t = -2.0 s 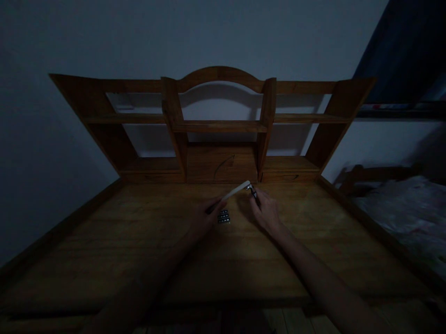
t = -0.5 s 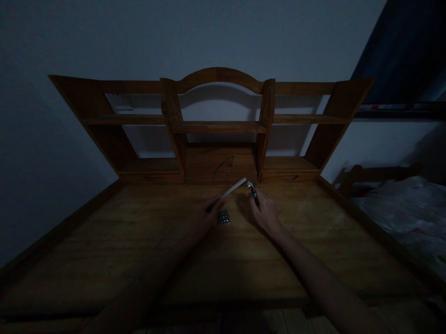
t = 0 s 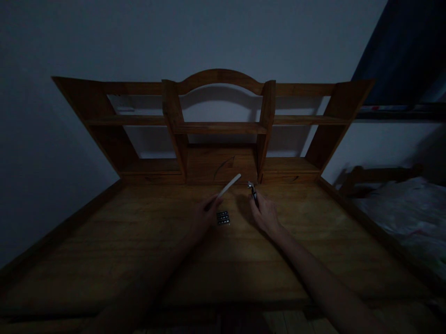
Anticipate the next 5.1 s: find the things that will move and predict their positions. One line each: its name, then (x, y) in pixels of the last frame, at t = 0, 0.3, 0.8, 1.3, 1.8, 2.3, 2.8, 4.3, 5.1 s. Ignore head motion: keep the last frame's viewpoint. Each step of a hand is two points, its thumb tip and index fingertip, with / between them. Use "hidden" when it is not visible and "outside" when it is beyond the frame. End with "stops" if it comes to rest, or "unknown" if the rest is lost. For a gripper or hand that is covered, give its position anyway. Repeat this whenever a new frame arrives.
right hand: (252, 198)/(250, 193) (252, 199)/(249, 193) (251, 199)/(248, 194) (250, 198)/(247, 196) (247, 200)/(247, 208) (250, 197)/(255, 207) stops

